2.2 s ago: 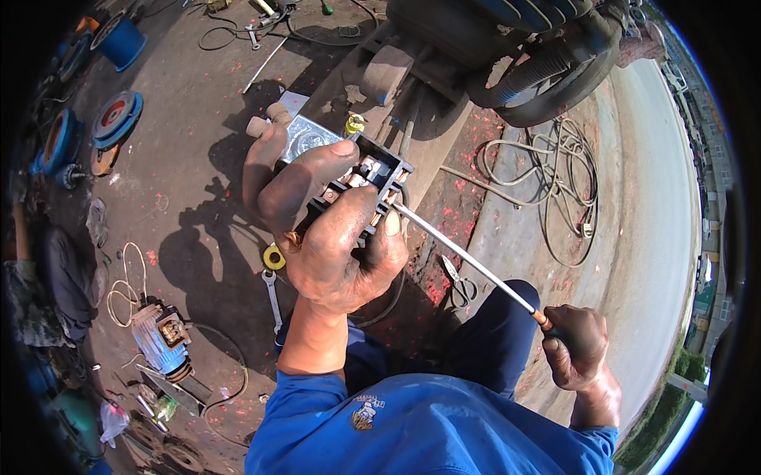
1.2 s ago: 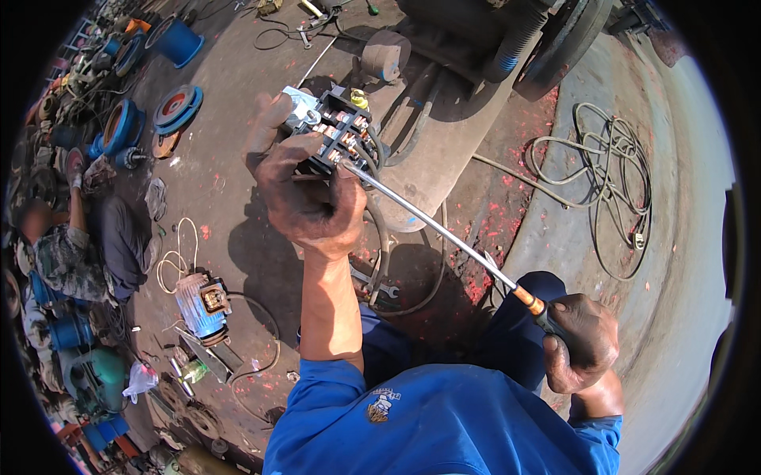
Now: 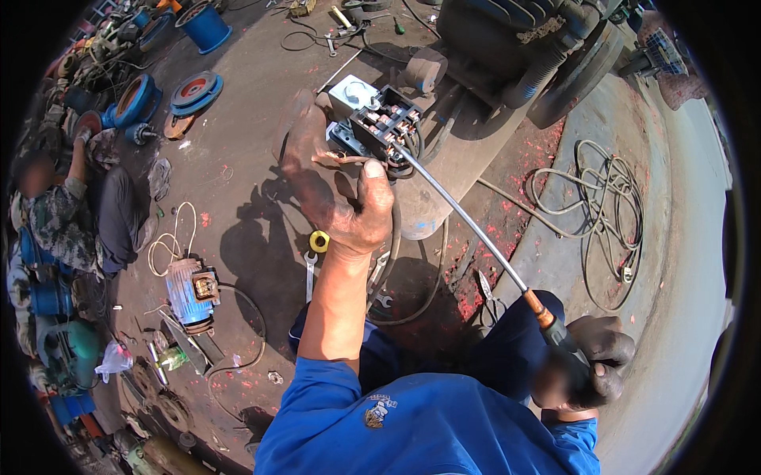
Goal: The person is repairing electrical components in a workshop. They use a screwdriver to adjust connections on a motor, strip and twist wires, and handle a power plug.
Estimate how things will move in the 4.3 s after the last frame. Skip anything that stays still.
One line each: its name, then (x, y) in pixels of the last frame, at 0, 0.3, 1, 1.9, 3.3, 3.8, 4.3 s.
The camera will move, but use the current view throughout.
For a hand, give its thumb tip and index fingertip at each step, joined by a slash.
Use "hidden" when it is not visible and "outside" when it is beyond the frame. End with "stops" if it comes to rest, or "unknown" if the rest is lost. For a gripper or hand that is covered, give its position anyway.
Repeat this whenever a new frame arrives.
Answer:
long screwdriver with green and orange handle: (511, 272) (511, 261) (514, 257) (502, 249) hidden hidden hidden
grey power cable with stripped wire ends: (396, 226) (392, 233) (400, 224) (395, 268) (379, 279) (377, 275) (383, 291)
left hand: (374, 161)/(304, 113) (376, 164)/(352, 156) (341, 198)/(339, 201) (363, 219)/(378, 226) (347, 232)/(335, 237) (327, 231)/(344, 228) (353, 234)/(366, 229)
right hand: (559, 362)/(586, 321) (588, 360)/(581, 332) (554, 338)/(607, 331) (546, 321)/(538, 342) (370, 209)/(348, 205) (376, 211)/(353, 207) (379, 215)/(356, 204)

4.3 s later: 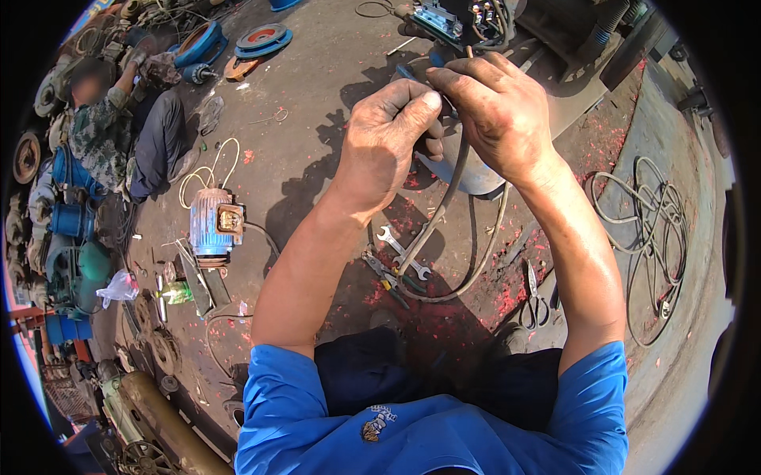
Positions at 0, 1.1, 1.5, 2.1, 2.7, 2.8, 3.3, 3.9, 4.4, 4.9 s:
grey power cable with stripped wire ends: (449, 196) (483, 179) (488, 176) (488, 179) (500, 193) (501, 194) (497, 195) (498, 194) (496, 191) (494, 198)
left hand: (432, 96)/(445, 106) (471, 71)/(466, 52) (514, 67)/(512, 57) (501, 58)/(502, 48) (498, 68)/(497, 61) (499, 69)/(498, 63) (500, 79)/(498, 74) (482, 87)/(483, 61) (476, 83)/(476, 63) (467, 71)/(466, 66)
right hand: (459, 104)/(437, 76) (463, 57)/(469, 47) (524, 79)/(525, 59) (519, 60)/(518, 46) (526, 78)/(527, 66) (527, 80)/(528, 68) (517, 85)/(526, 76) (496, 79)/(502, 63) (489, 80)/(496, 70) (479, 89)/(496, 74)

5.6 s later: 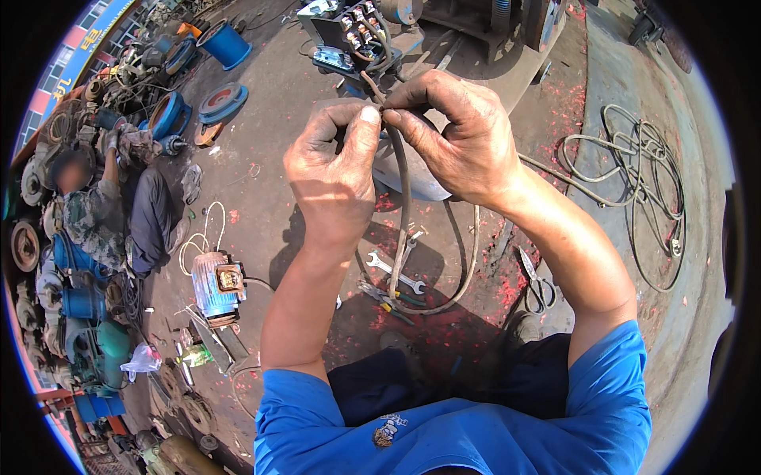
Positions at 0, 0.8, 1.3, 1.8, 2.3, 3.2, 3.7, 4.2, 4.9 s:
large metal scissors: (535, 281) (535, 281) (533, 280) (536, 228) (455, 128) (515, 211) (515, 262) stops
grey power cable with stripped wire ends: (405, 202) (428, 208) (431, 190) (404, 258) (389, 268) (405, 199) (401, 194) (394, 200) (397, 201)
left hand: (366, 114)/(373, 116) (371, 111)/(387, 110) (379, 119)/(392, 115) (409, 113)/(419, 112) (416, 112)/(428, 113) (357, 120)/(374, 108) (384, 103)/(389, 84) (406, 107)/(406, 90) (411, 106)/(410, 94)
right hand: (395, 122)/(396, 105) (530, 135)/(534, 132) (537, 310)/(544, 291) (528, 244)/(536, 213) (467, 162)/(474, 115) (517, 227)/(528, 210) (490, 193)/(494, 185) (419, 110)/(441, 105) (432, 112)/(435, 98)

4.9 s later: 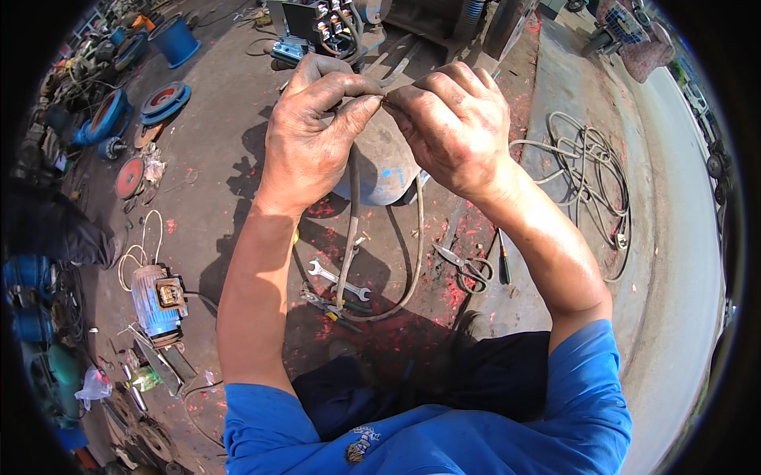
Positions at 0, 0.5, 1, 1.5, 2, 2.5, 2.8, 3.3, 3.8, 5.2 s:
grey power cable with stripped wire ends: (354, 208) (357, 207) (356, 209) (360, 206) (363, 199) (376, 194) (379, 193) (383, 197) stops
left hand: (374, 106)/(374, 94) (373, 109)/(373, 94) (367, 105)/(367, 97) (368, 107)/(367, 96) (369, 102)/(366, 90) (352, 93)/(346, 85) (326, 93)/(327, 78) (328, 87)/(326, 75) (324, 79)/(323, 73) (330, 75)/(320, 64)
right hand: (394, 114)/(401, 100) (401, 111)/(410, 96) (406, 113)/(403, 103) (400, 92)/(392, 116) (387, 86)/(409, 98) (359, 73)/(367, 60) (343, 50)/(356, 51) (340, 50)/(340, 53) (328, 48)/(332, 44) (323, 42)/(326, 44)

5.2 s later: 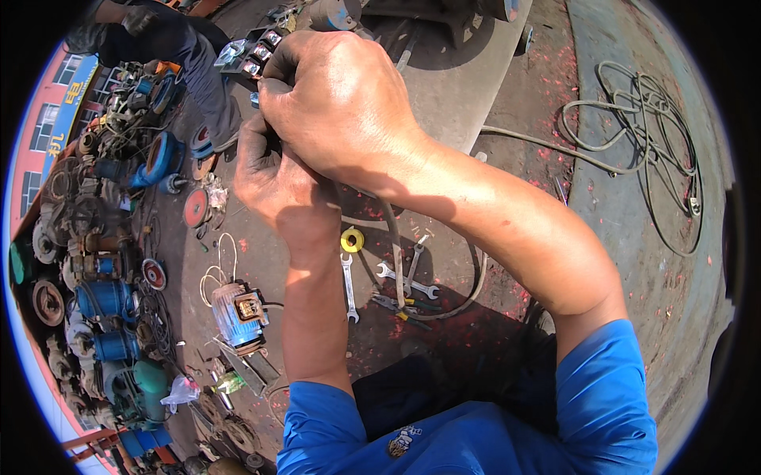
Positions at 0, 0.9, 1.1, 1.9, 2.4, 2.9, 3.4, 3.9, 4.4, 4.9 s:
grey power cable with stripped wire ends: (394, 232) (382, 229) (380, 228) (372, 231) (372, 231) (369, 228) (379, 220) (375, 218) (369, 222) (375, 224)
left hand: (298, 117)/(290, 105) (290, 109)/(280, 95) (290, 111)/(283, 95) (324, 124)/(312, 118) (350, 126)/(341, 114) (355, 128)/(348, 113) (347, 130)/(343, 115) (345, 125)/(340, 109) (330, 118)/(322, 105) (319, 126)/(308, 113)
right hand: (278, 86)/(288, 82) (270, 88)/(284, 73) (272, 86)/(285, 77) (299, 109)/(311, 92) (413, 86)/(430, 90) (369, 120)/(391, 135) (381, 127)/(400, 116) (373, 112)/(378, 90) (364, 59)/(370, 55) (296, 93)/(303, 82)

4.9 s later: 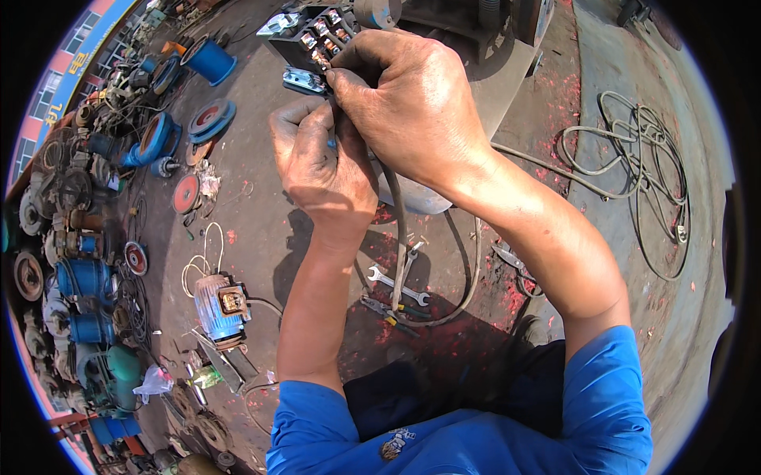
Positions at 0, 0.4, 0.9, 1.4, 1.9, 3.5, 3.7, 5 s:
long screwdriver with green and orange handle: (558, 275) (558, 275) (558, 275) (558, 275) (558, 275) (558, 275) (590, 249) (552, 128)
left hand: (353, 117)/(345, 102) (350, 117)/(342, 110) (345, 111)/(336, 108) (352, 111)/(339, 105) (363, 110)/(334, 90) unknown
right hand: (342, 78)/(349, 69) (344, 77)/(349, 80) (338, 71)/(340, 74) (334, 70)/(342, 67) (327, 71)/(340, 70) (565, 237)/(563, 225) (561, 273)/(566, 256) (623, 244)/(670, 208)

